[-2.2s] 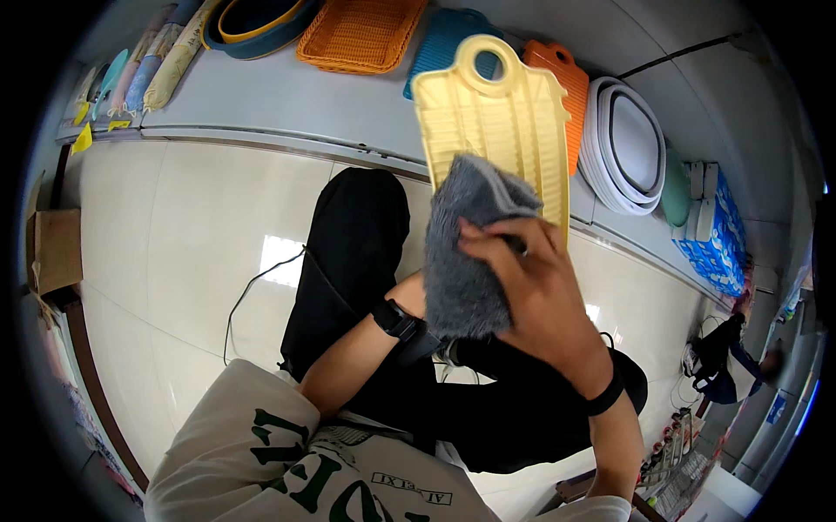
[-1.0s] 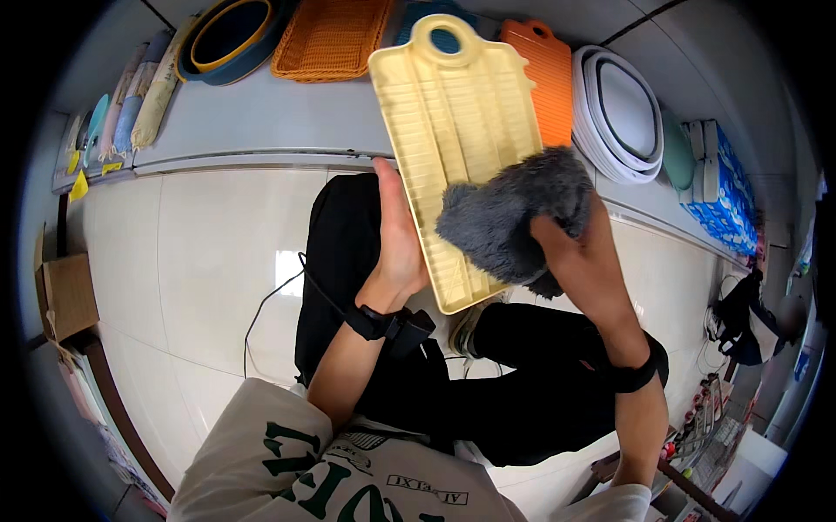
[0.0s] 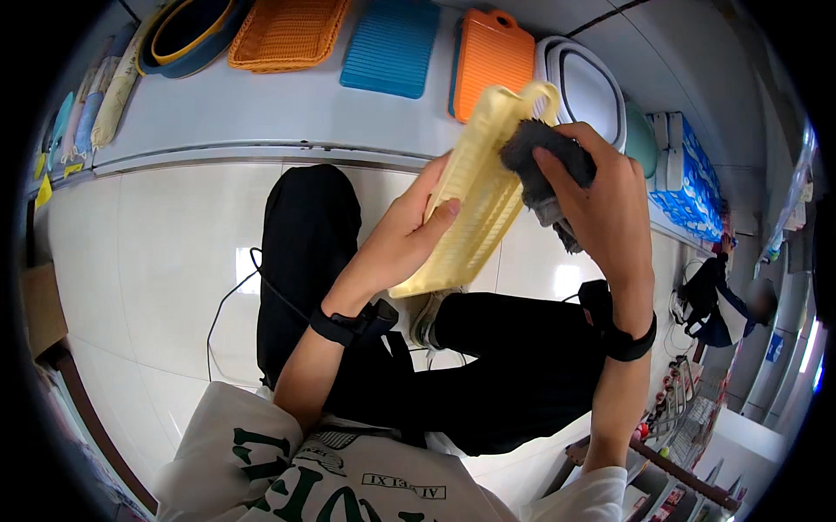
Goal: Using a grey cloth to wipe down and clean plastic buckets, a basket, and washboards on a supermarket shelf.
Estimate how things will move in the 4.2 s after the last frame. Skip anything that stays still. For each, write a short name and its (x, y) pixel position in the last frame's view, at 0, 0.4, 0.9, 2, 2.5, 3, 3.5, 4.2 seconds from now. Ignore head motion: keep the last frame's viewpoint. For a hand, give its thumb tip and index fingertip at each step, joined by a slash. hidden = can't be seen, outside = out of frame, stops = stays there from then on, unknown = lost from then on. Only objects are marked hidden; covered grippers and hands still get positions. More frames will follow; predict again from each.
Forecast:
pale yellow plastic washboard: (474, 193) (470, 184) (435, 150) (433, 157) (422, 119) (409, 123) (422, 131) (438, 174)
fluffy grey cloth: (546, 170) (467, 207) (475, 236) (497, 212) (455, 251) (495, 235) (484, 225) (492, 171)
left hand: (459, 198)/(460, 148) (459, 189)/(458, 151) (388, 138)/(406, 130) (379, 141)/(395, 135) (373, 124)/(382, 115) (349, 122)/(350, 100) (360, 138)/(373, 120) (387, 155)/(395, 138)
right hand: (547, 153)/(559, 139) (487, 212)/(491, 202) (473, 230)/(494, 210) (495, 205)/(512, 190) (459, 223)/(471, 213) (494, 224)/(516, 209) (482, 214)/(507, 199) (497, 155)/(522, 145)

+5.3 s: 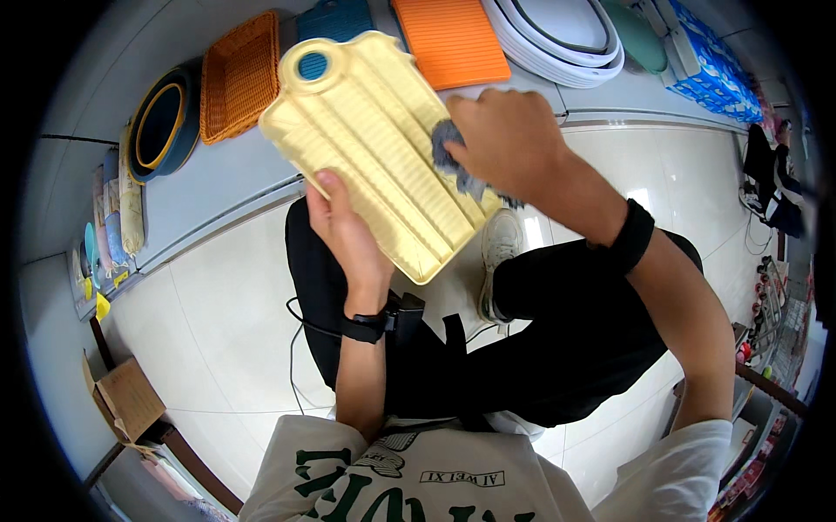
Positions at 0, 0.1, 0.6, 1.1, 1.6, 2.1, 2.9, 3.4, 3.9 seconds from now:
pale yellow plastic washboard: (381, 157) (350, 151) (425, 159) (359, 159) (338, 156) (308, 148) (305, 115) (371, 103) (441, 126)
fluffy grey cloth: (457, 157) (463, 181) (493, 53) (425, 127) (460, 78) (444, 186) (443, 160) (421, 108) (442, 62)
left hand: (310, 169)/(324, 149) (295, 172)/(307, 154) (352, 154)/(380, 140) (308, 182)/(328, 156) (280, 190)/(293, 168) (300, 198)/(289, 190) (409, 169)/(350, 129) (379, 174)/(365, 153) (394, 186)/(397, 154)
right hand: (465, 132)/(473, 130) (471, 159)/(481, 147) (486, 15)/(482, 6) (417, 134)/(424, 85) (467, 47)/(454, 47) (431, 175)/(434, 184) (431, 152)/(430, 159) (445, 157)/(429, 97) (461, 95)/(469, 43)

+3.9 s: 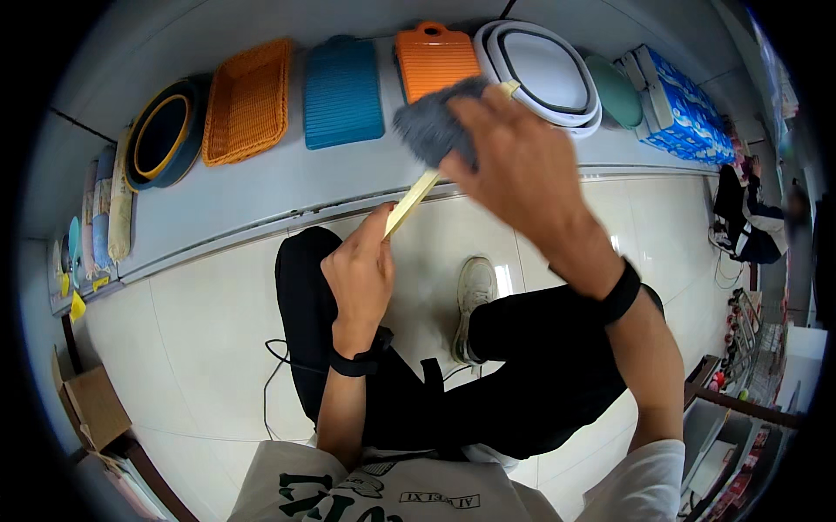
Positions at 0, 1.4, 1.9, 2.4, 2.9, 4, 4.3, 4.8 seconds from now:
pale yellow plastic washboard: (428, 180) (319, 144) (308, 50) (342, 91) (344, 88) (347, 87) (345, 91) (343, 93)
fluffy grey cloth: (438, 124) (523, 100) (523, 94) (533, 123) (541, 138) (516, 123) (500, 124) (499, 130)
left hand: (381, 232)/(387, 203) (305, 193)/(307, 182) (267, 111)/(260, 88) (374, 124)/(383, 111) (372, 123)/(386, 102) (355, 144)/(360, 110) (316, 148)/(332, 115) (327, 157)/(336, 120)
right hand: (451, 155)/(463, 109) (530, 106)/(540, 87) (538, 108)/(549, 82) (552, 139)/(561, 105) (559, 153)/(564, 120) (532, 137)/(534, 101) (522, 139)/(524, 98) (526, 148)/(523, 106)

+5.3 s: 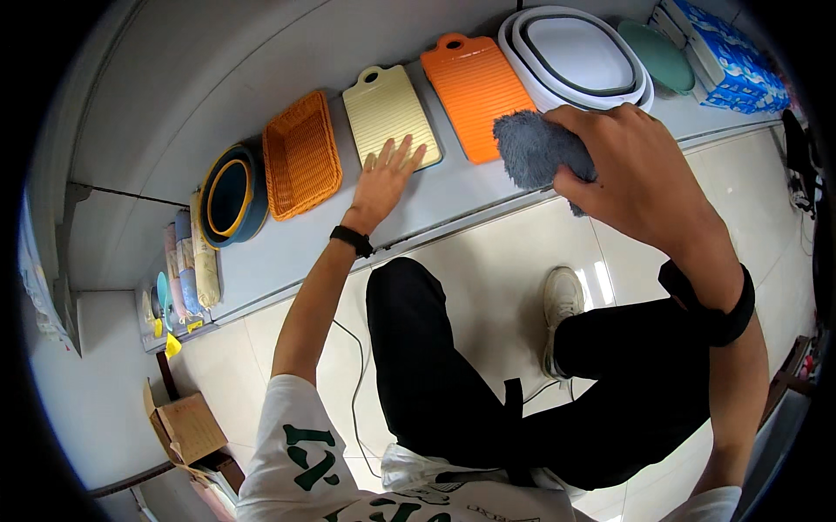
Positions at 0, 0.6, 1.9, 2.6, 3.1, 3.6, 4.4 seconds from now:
pale yellow plastic washboard: (391, 123) (390, 123) (391, 130) (392, 140) (387, 122) (387, 121) (392, 127)
fluffy grey cloth: (539, 151) (539, 156) (545, 158) (571, 165) (570, 169) (573, 154) (583, 158)
left hand: (394, 171)/(422, 144) (404, 174)/(420, 144) (407, 183)/(424, 152) (415, 191)/(415, 158) (405, 170)/(409, 140) (402, 164)/(398, 137) (392, 135)/(367, 126)
right hand: (574, 166)/(561, 114) (573, 166)/(564, 121) (579, 167)/(566, 120) (609, 186)/(591, 130) (607, 187)/(587, 133) (608, 175)/(589, 119) (612, 170)/(600, 122)

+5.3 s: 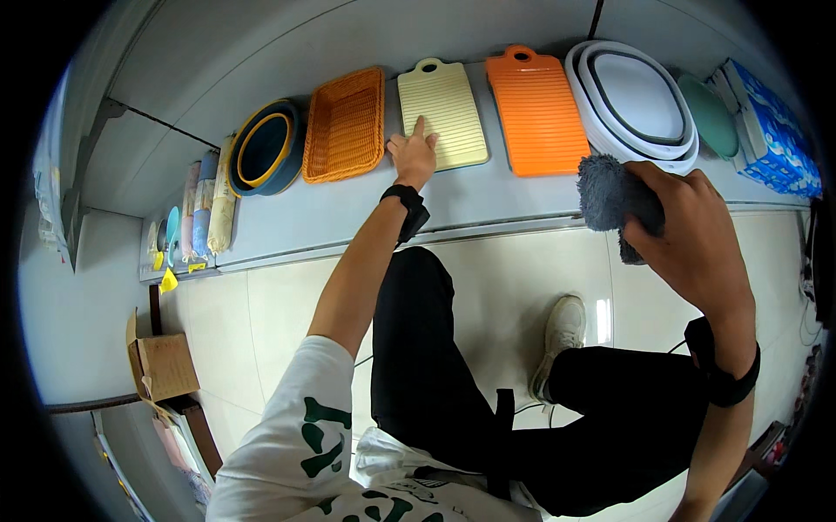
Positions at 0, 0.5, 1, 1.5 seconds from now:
pale yellow plastic washboard: (441, 116) (441, 117) (428, 120) (443, 134)
fluffy grey cloth: (617, 198) (612, 196) (665, 242) (666, 242)
left hand: (437, 135)/(417, 115) (430, 133)/(422, 113) (451, 75)/(428, 62) (467, 87)/(441, 68)
right hand: (642, 218)/(636, 173) (640, 213)/(635, 168) (680, 275)/(682, 220) (684, 273)/(684, 216)

